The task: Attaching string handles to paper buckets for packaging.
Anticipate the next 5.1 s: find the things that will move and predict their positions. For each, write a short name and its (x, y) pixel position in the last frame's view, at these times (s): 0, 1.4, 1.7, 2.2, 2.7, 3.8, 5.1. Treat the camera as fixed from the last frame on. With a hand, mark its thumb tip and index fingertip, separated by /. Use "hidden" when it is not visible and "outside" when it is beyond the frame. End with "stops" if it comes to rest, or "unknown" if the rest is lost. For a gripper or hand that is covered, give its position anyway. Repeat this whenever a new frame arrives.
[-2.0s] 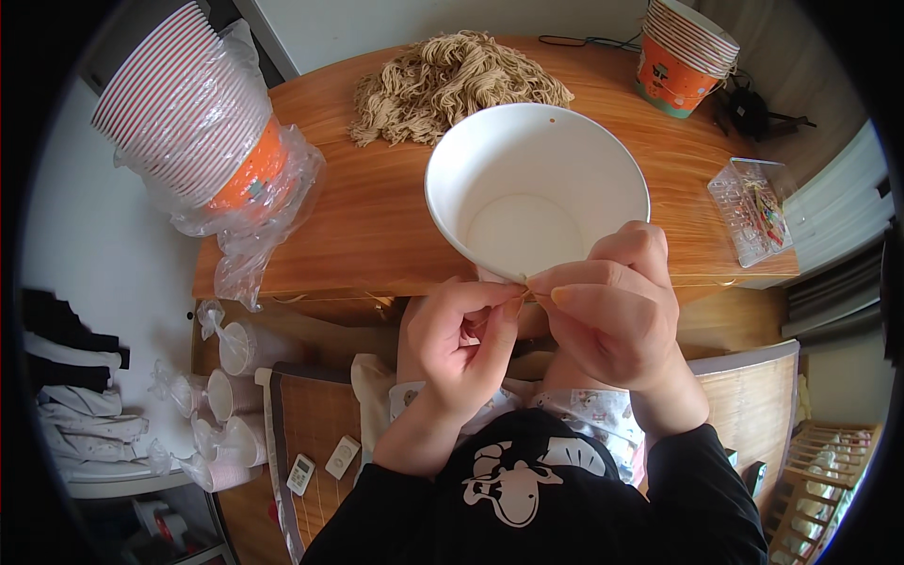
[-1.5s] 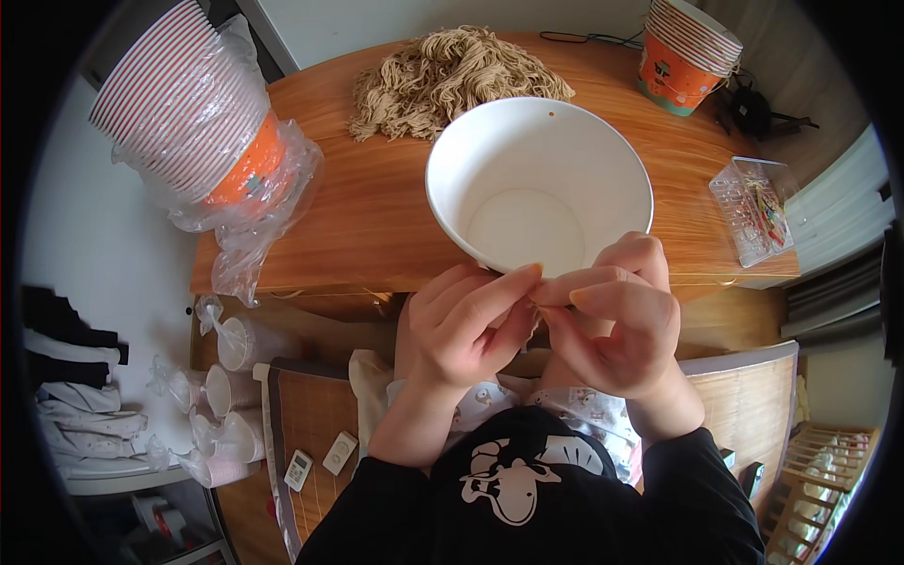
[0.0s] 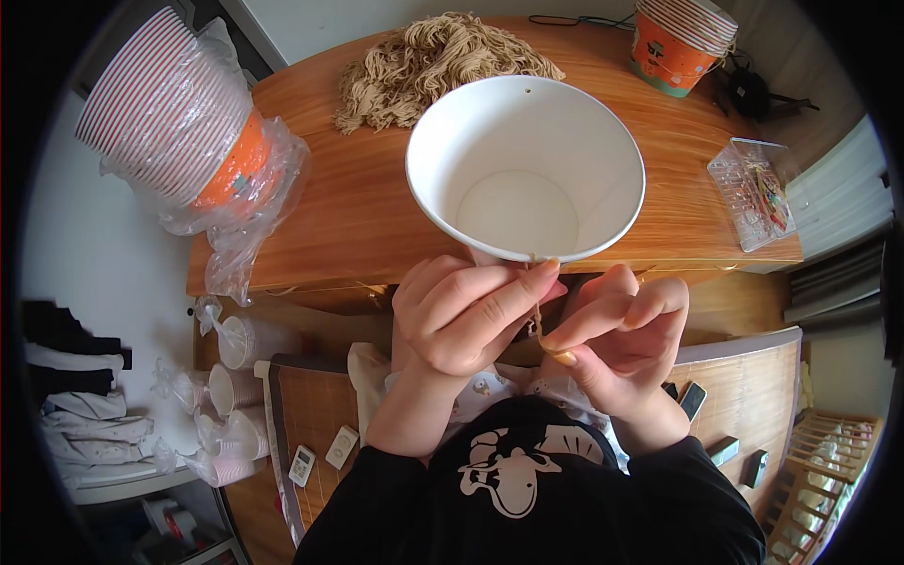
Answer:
orange paper bucket with white inside: (524, 177) (526, 193) (485, 217) (515, 312) (570, 194) (550, 189) (538, 181)
tan twine string: (538, 328) (538, 366) (525, 374) (403, 212) (563, 83) (667, 255) (589, 206)
left hand: (539, 286)/(550, 265) (534, 285)/(536, 299) (370, 277)/(361, 267) (355, 220)/(397, 163) (423, 257)/(418, 244) (549, 340)/(563, 324) (558, 292)/(564, 325)
right hand: (551, 357)/(629, 320) (538, 448)/(573, 413) (665, 457)/(685, 424) (635, 342)/(634, 301) (615, 295)/(634, 275) (707, 222)/(678, 178) (609, 362)/(600, 356)

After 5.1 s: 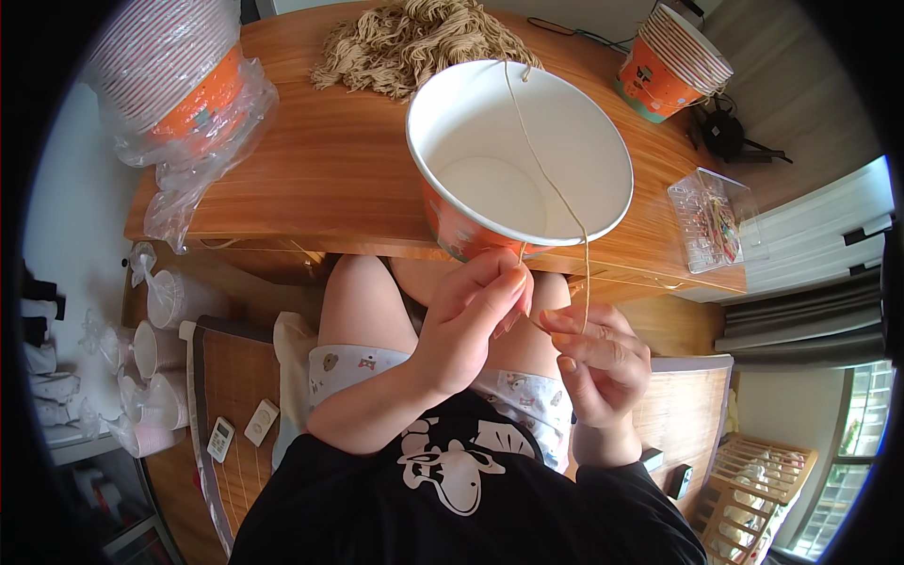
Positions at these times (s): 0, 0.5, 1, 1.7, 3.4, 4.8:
tan twine string: (558, 195) (559, 190) (556, 191) (555, 176) (537, 174) (523, 169)
left hand: (514, 274)/(515, 308) (515, 254)/(517, 306) (503, 252)/(534, 284) (493, 265)/(497, 256) (503, 272)/(499, 252) (492, 260)/(488, 241)
right hand: (555, 353)/(549, 344) (613, 217)/(596, 186) (545, 212)/(503, 194) (527, 295)/(536, 270) (507, 301)/(541, 283) (510, 267)/(548, 252)

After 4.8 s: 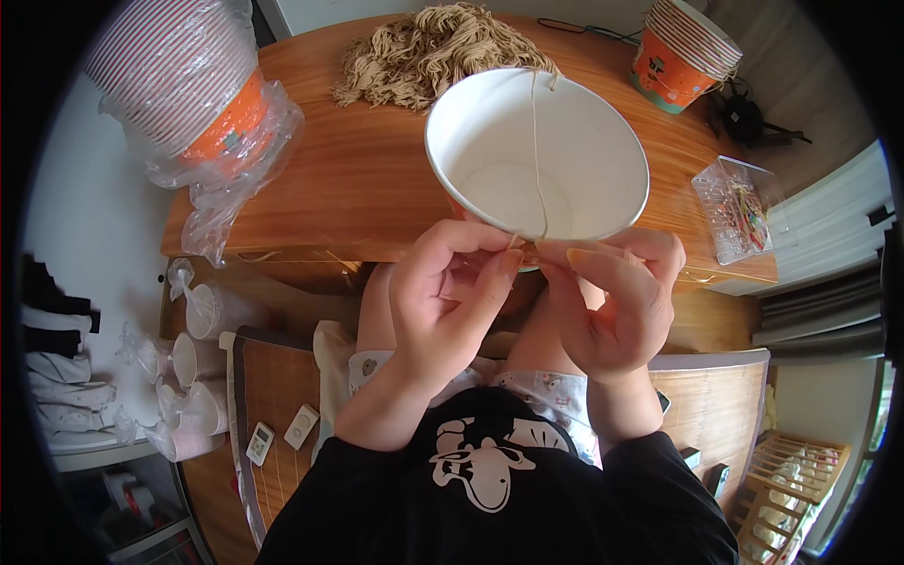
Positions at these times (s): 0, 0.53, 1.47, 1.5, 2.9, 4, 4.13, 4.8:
tan twine string: (538, 172) (528, 165) (527, 167) stops
left hand: (515, 262)/(511, 243) (490, 255)/(482, 245) (490, 264)/(481, 250) (492, 264)/(481, 248) (487, 269)/(485, 263) (500, 262)/(493, 255) stops
right hand: (534, 267)/(565, 251) (511, 267)/(526, 251) (511, 271)/(514, 242) (510, 272)/(512, 245) (503, 278)/(523, 261) (543, 245)/(589, 192) (521, 260)/(551, 223) (515, 257)/(529, 226)

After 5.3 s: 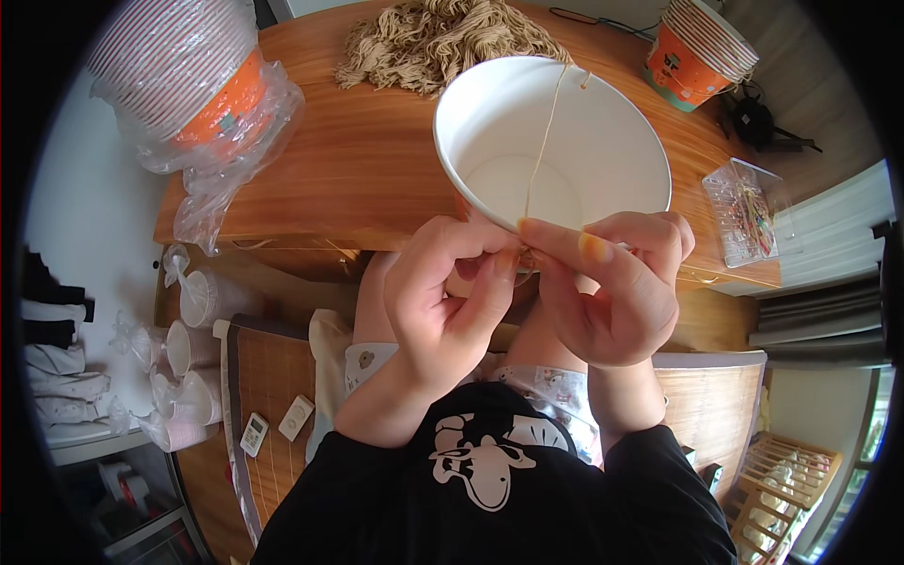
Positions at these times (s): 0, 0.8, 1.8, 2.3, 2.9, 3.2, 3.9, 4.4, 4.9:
tan twine string: (540, 155) (536, 163) (540, 175) (535, 174) (538, 174) (542, 175) (543, 176) (548, 181) (557, 183)
left hand: (508, 254)/(504, 246) (501, 266)/(502, 253) (514, 259)/(509, 248) (504, 252)/(507, 247) (519, 262)/(517, 256) (521, 265)/(517, 257) (525, 261)/(525, 259) (531, 267)/(531, 257) (532, 266)/(566, 252)
right hand: (522, 259)/(541, 232) (540, 251)/(549, 219) (557, 258)/(589, 218) (557, 259)/(580, 214) (573, 261)/(588, 214) (560, 264)/(607, 232) (559, 269)/(616, 230) (569, 277)/(661, 235) (574, 298)/(674, 261)

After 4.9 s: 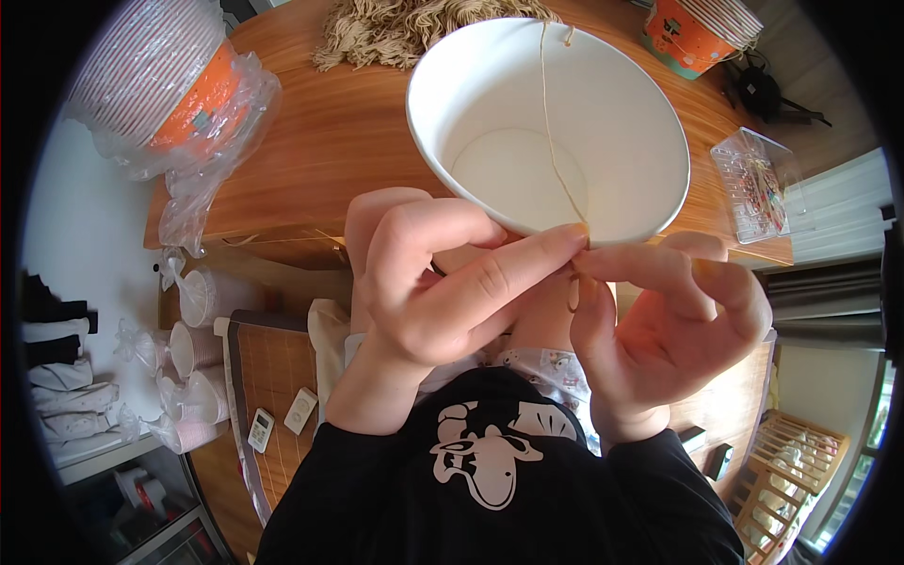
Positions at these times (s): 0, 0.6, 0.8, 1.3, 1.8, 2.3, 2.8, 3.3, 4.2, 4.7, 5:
orange paper bucket with white inside: (544, 136) (555, 133) (553, 132) (557, 134) (554, 134) (556, 134) (556, 132) (552, 132) (559, 136) (571, 129) (578, 124)
tan twine string: (551, 153) (565, 161) (576, 162) (581, 170) (583, 178) (573, 185) (572, 178) (576, 168) (581, 183) (617, 197) (679, 174)
left hand: (528, 248)/(565, 232) (540, 240)/(581, 244) (552, 253)/(578, 248) (553, 255)/(578, 247) (556, 250)/(566, 258) (566, 248)/(549, 270) (534, 256)/(538, 258) (533, 260)/(542, 274) (539, 288)/(527, 316) (511, 227)/(511, 256) (500, 223)/(501, 249)
right hand: (576, 284)/(693, 243) (590, 305)/(698, 265) (591, 311)/(688, 258) (560, 300)/(592, 282) (581, 294)/(592, 298) (592, 292)/(594, 306) (582, 268)/(594, 245) (561, 267)/(573, 259) (567, 325)/(578, 323) (592, 336)/(617, 333) (635, 252)/(662, 246)

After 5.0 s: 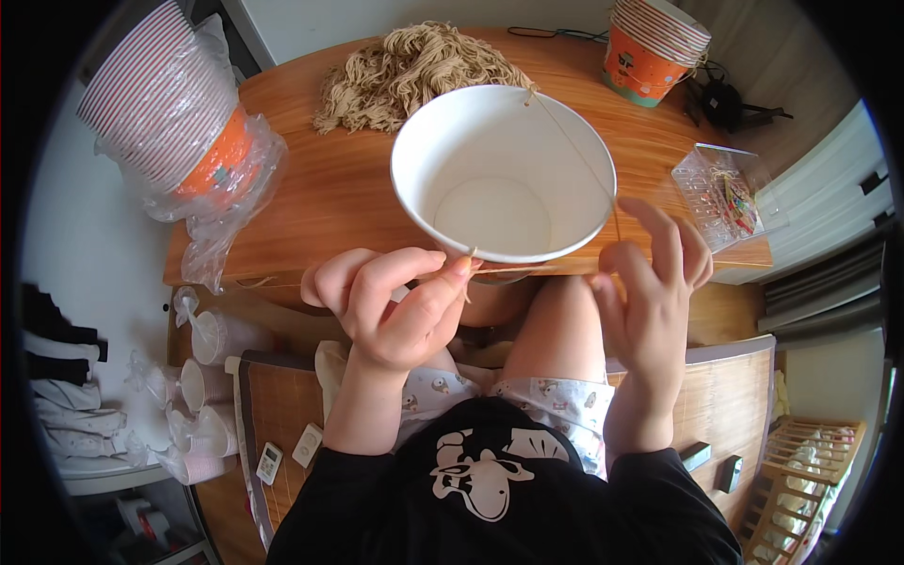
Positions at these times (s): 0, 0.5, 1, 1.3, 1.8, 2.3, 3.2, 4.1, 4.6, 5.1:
orange paper bucket with white inside: (501, 178) (514, 172) outside outside (660, 10) stops
tan twine string: (610, 201) (470, 243) outside hidden hidden hidden hidden hidden hidden hidden
orange paper bucket with white inside: (126, 56) (126, 56) (126, 56) (126, 56) (139, 41) (140, 40) (141, 37) (140, 36) hidden (289, 4)
tan twine string: hidden hidden hidden hidden hidden hidden hidden (481, 68) (486, 67) (554, 310)
left hand: (463, 260)/(462, 279) (456, 258)/(465, 257) (285, 232)/(275, 208) unknown
right hand: (584, 273)/(610, 265) (591, 242)/(640, 190) (693, 62)/(712, 52) outside (646, 14)/outside (634, 11)/(660, 28) (482, 66)/(487, 63) (488, 62)/(487, 64) (482, 59)/(486, 64) (647, 477)/(640, 462)

